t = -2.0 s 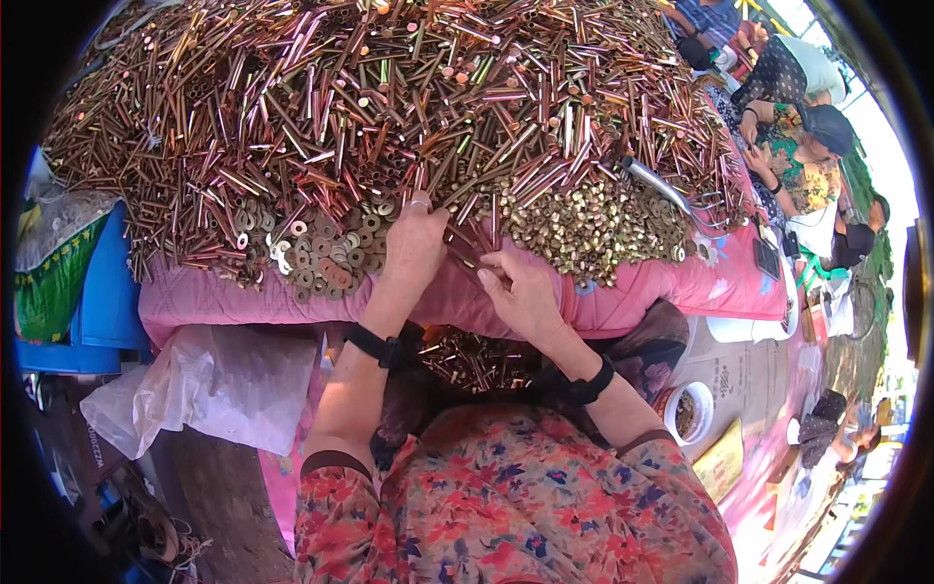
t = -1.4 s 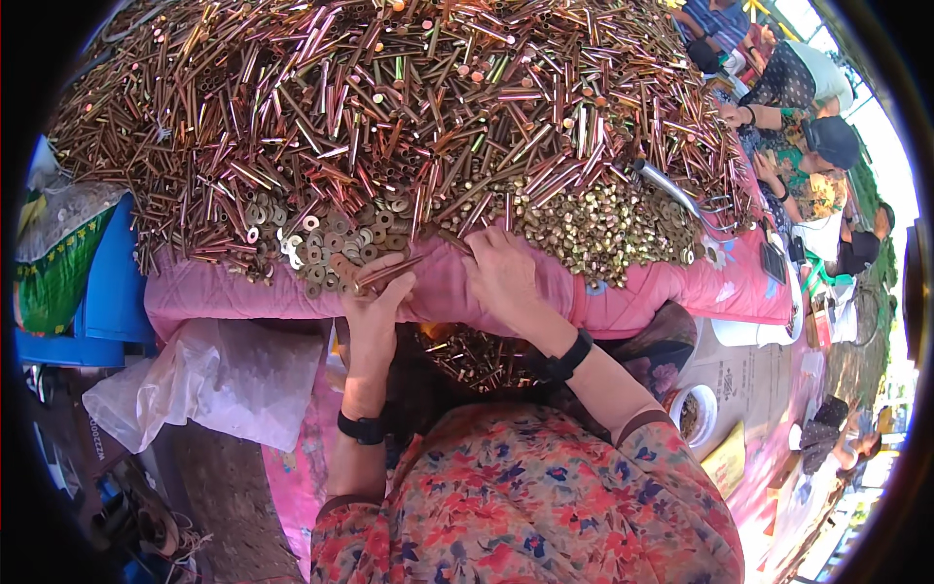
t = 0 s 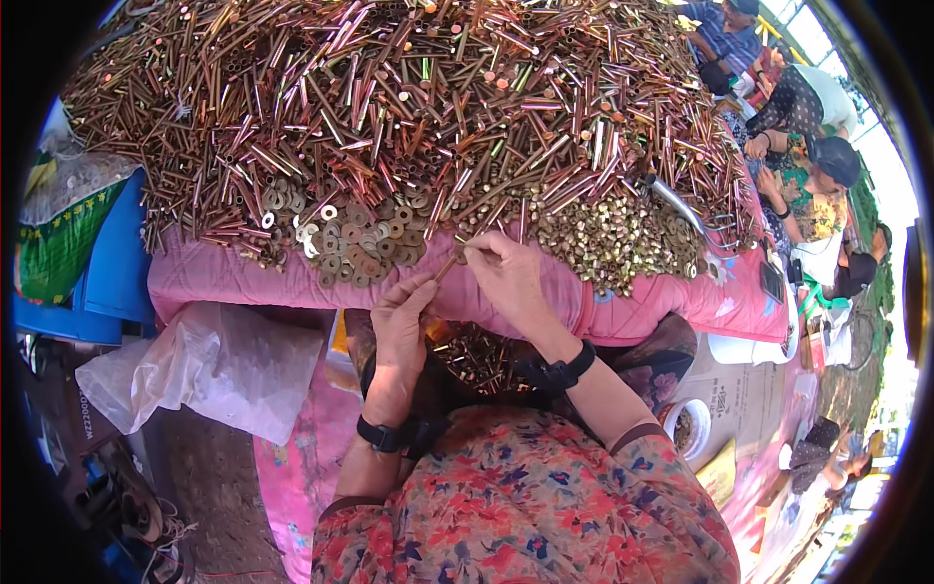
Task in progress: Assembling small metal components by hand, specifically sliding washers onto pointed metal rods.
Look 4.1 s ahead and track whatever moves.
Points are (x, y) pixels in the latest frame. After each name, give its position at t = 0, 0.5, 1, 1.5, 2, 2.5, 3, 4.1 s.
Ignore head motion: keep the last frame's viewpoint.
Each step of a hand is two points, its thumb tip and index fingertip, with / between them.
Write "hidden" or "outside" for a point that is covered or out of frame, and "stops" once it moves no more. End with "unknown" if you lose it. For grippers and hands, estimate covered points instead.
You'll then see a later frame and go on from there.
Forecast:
brass-coloured threaded bolt: (439, 273) (423, 285) (436, 287) (459, 297) (450, 291) (459, 290) (463, 299) (473, 320)
copper-coloured metal sleeve: hidden (468, 245) (466, 274) (462, 295) (453, 288) (462, 287) (468, 293) (479, 317)
flat metal washer: (460, 254) (423, 287) (430, 291) hidden hidden hidden hidden hidden
small brass nut: hidden hidden hidden hidden hidden hidden (520, 265) (494, 311)
left hand: (429, 283)/(429, 277) (413, 286)/(415, 286) (422, 291)/(422, 287) (442, 296)/(450, 304) (436, 293)/(436, 295) (442, 293)/(443, 298) (450, 295)/(450, 300) (460, 318)/(457, 321)
right hand: (468, 252)/(468, 246) (491, 258)/(488, 250) (496, 274)/(488, 264) (482, 288)/(485, 276) (544, 256)/(547, 251) (542, 256)/(544, 250) (523, 273)/(522, 262) (491, 305)/(499, 314)

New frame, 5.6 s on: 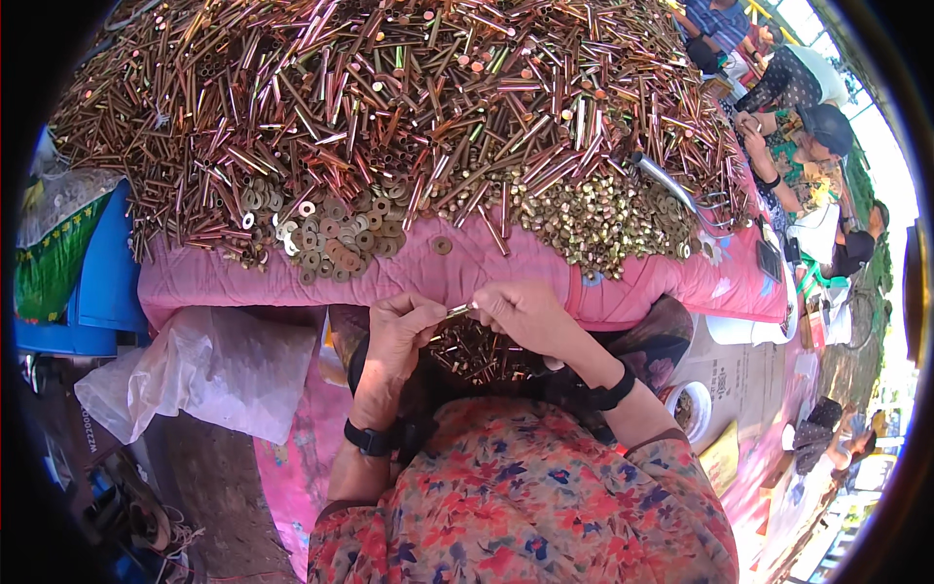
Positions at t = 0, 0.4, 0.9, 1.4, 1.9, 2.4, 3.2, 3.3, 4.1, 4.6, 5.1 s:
brass-coloured threaded bolt: (451, 312) (467, 384) hidden hidden hidden hidden hidden hidden hidden hidden hidden
brass-coloured threaded bolt: hidden hidden hidden (428, 212) (450, 288) (414, 295) (440, 302) (440, 300) (412, 289) (411, 290) (443, 303)
copper-coloured metal sleeve: (457, 311) (470, 387) hidden hidden hidden hidden hidden hidden hidden hidden hidden
copper-coloured metal sleeve: hidden hidden hidden hidden hidden hidden (474, 274) (474, 272) (415, 282) (415, 284) (455, 294)
flat metal washer: (441, 245) (441, 245) (448, 252) (456, 259) (465, 267) (423, 271) (448, 292) (449, 292) hidden hidden hidden
small brass nut: hidden hidden hidden hidden hidden hidden hidden hidden hidden (441, 217) (472, 279)
left hand: (438, 307)/(436, 313) (454, 284)/(451, 277) (450, 201)/(447, 198) (415, 234)/(422, 234) (439, 285)/(448, 293) (400, 293)/(415, 301) (425, 309)/(425, 305) (424, 309)/(425, 304) (397, 293)/(412, 297) (396, 291)/(401, 295) (434, 295)/(435, 301)
right hand: (474, 301)/(482, 312) (462, 269)/(475, 261) (453, 262)/(459, 254) (485, 231)/(485, 227) (469, 267)/(468, 253) (465, 225)/(459, 205) (497, 250)/(489, 251) (496, 251)/(487, 252) (434, 258)/(451, 259) (452, 233)/(456, 224) (481, 284)/(473, 270)

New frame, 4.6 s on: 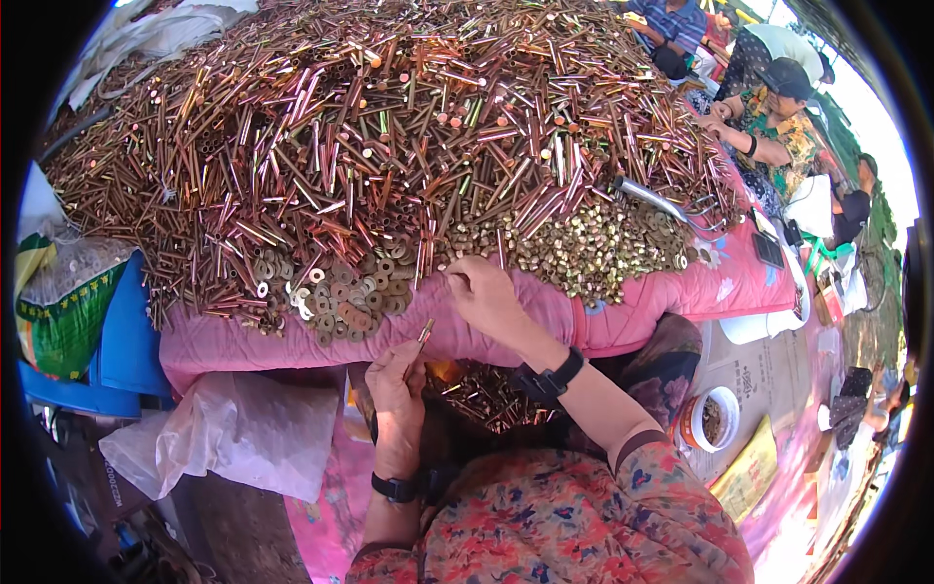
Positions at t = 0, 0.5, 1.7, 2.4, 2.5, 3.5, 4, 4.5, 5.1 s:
brass-coloured threaded bolt: (422, 340) (453, 349) (479, 371) (500, 417) (500, 417) hidden hidden hidden hidden
copper-coloured metal sleeve: (425, 334) (463, 339) (484, 368) (498, 414) (498, 414) hidden hidden hidden hidden
small brass nut: (442, 269) (477, 324) (491, 364) (521, 435) (521, 435) hidden hidden hidden hidden
left hand: (408, 343)/(413, 347) (443, 343)/(445, 348) (467, 370)/(465, 370) (489, 375)/(489, 369) (488, 360)/(490, 351) (424, 272)/(415, 262) (432, 258)/(417, 255) (443, 231)/(432, 236) (448, 240)/(436, 241)
right hand: (455, 282)/(457, 274) (486, 327)/(477, 315) (500, 350)/(500, 364) (504, 323)/(513, 327) (507, 315)/(515, 318) (480, 295)/(484, 289) (486, 288)/(492, 289) stops

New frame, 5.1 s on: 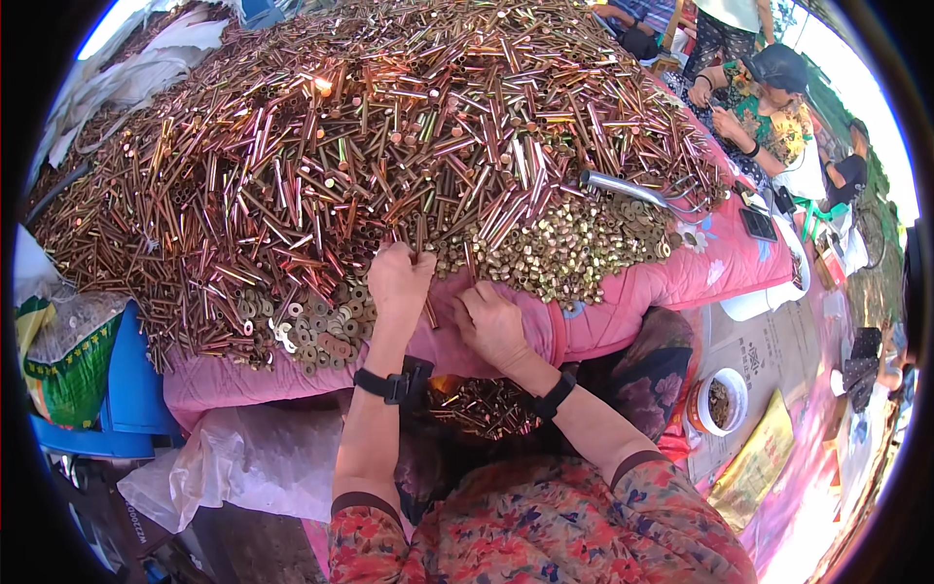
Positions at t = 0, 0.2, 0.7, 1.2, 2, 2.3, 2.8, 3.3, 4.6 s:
brass-coloured threaded bolt: (420, 238) (408, 264) (444, 334) (409, 342) (424, 349) (413, 333) (397, 341) (409, 348) (456, 363)
copper-coloured metal sleeve: (430, 311) (430, 311) (430, 311) (431, 300) (453, 315) (414, 332) (397, 337) (410, 344) (461, 359)
flat metal washer: hidden hidden (454, 311) (407, 344) (421, 351) hidden hidden hidden hidden
small brass nut: hidden hidden hidden hidden hidden hidden hidden (456, 292) (471, 350)
left hand: (420, 258)/(408, 260) (408, 289)/(411, 280) (433, 351)/(440, 339) (398, 357)/(405, 355) (408, 360)/(411, 353) (406, 348)/(423, 338) (396, 355)/(407, 359) (398, 356)/(410, 369) (445, 367)/(444, 368)
right hand: (460, 305)/(468, 303) (463, 300)/(470, 302) (459, 310)/(457, 308) (427, 310)/(434, 284) (450, 317)/(456, 309) (417, 361)/(416, 346) (443, 298)/(433, 263) (476, 311)/(461, 293) (476, 348)/(472, 344)

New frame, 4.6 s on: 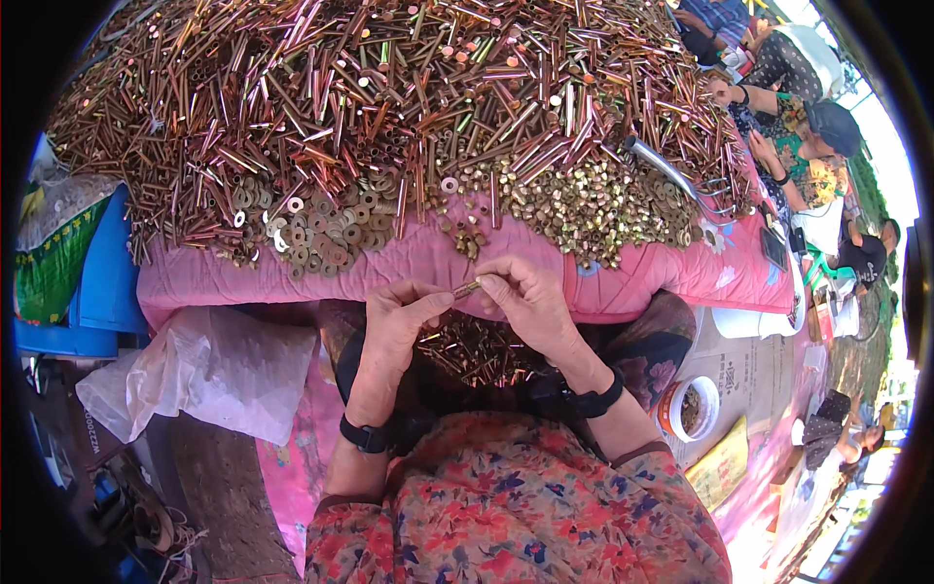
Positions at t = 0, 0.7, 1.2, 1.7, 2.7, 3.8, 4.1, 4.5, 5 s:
brass-coloured threaded bolt: hidden hidden hidden hidden hidden (427, 261) (401, 265) (394, 270) (396, 261)
copper-coloured metal sleeve: (466, 291) (461, 301) (465, 311) hidden hidden hidden hidden hidden hidden
copper-coloured metal sleeve: hidden hidden hidden hidden hidden (400, 199) (400, 199) (400, 199) (416, 238)
flat metal washer: hidden hidden hidden hidden hidden hidden (443, 187) (406, 239) (386, 272)
small brass nut: (479, 283) (476, 297) (475, 308) hidden hidden hidden hidden hidden hidden
left hand: (447, 295)/(445, 297) (449, 307)/(445, 304) (452, 313)/(449, 312) (447, 237)/(446, 231) (418, 185)/(414, 165) (416, 255)/(432, 270) (390, 259)/(410, 272) (379, 265)/(398, 273) (377, 271)/(383, 277)
right hand: (485, 282)/(481, 277) (474, 299)/(487, 297) (481, 299)/(484, 309) (493, 244)/(504, 248) (488, 240)/(497, 242) (447, 240)/(448, 228) (438, 192)/(449, 196) (407, 215)/(427, 197) (459, 244)/(432, 222)

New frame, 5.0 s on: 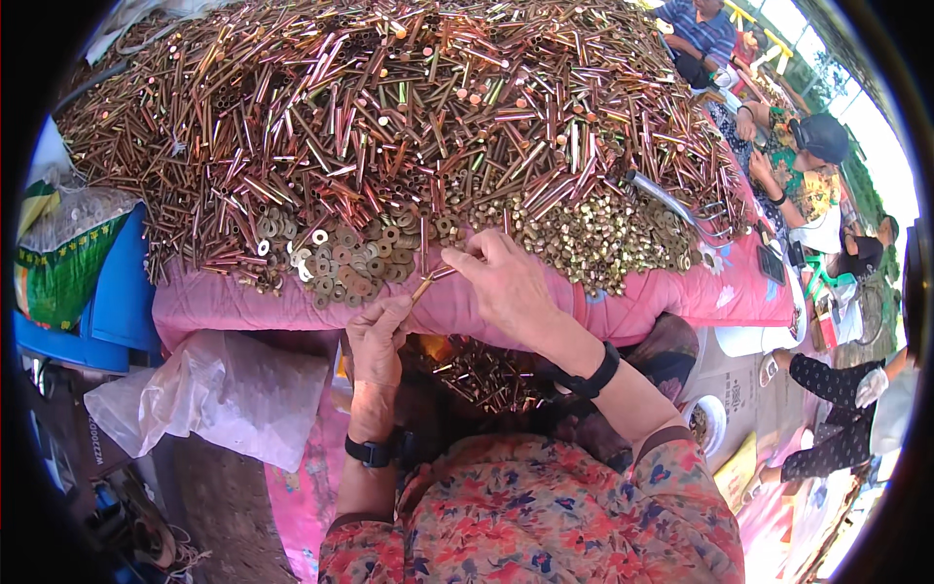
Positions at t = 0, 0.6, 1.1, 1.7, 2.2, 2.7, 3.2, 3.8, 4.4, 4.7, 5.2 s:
brass-coloured threaded bolt: (419, 292) (433, 345) (439, 303) (454, 310) (466, 327) (464, 328) (466, 320) (483, 379) hidden hidden hidden
brass-coloured threaded bolt: hidden hidden hidden hidden hidden hidden hidden hidden hidden (457, 228) (393, 276)
copper-coloured metal sleeve: (444, 270) (439, 344) (442, 299) (460, 306) (471, 323) (469, 326) (471, 317) (479, 377) hidden hidden hidden
small brass nut: hidden hidden (463, 250) (474, 296) (482, 319) (477, 324) (488, 309) hidden hidden hidden hidden
left hand: (401, 301)/(407, 307) (427, 306)/(448, 314) (429, 310)/(429, 307) (436, 312)/(438, 312) (452, 327)/(450, 324) (453, 328)/(452, 325) (452, 321)/(451, 320) (482, 333)/(479, 327) (459, 209)/(459, 206) (439, 246)/(430, 238) (389, 288)/(401, 290)
right hand: (478, 276)/(454, 255) (454, 343)/(449, 332) (471, 256)/(473, 247) (475, 297)/(471, 293) (474, 317)/(487, 318) (478, 319)/(486, 325) (482, 321)/(484, 310) (499, 297)/(513, 320) (501, 303)/(518, 315) (510, 289)/(524, 300) (443, 242)/(449, 237)

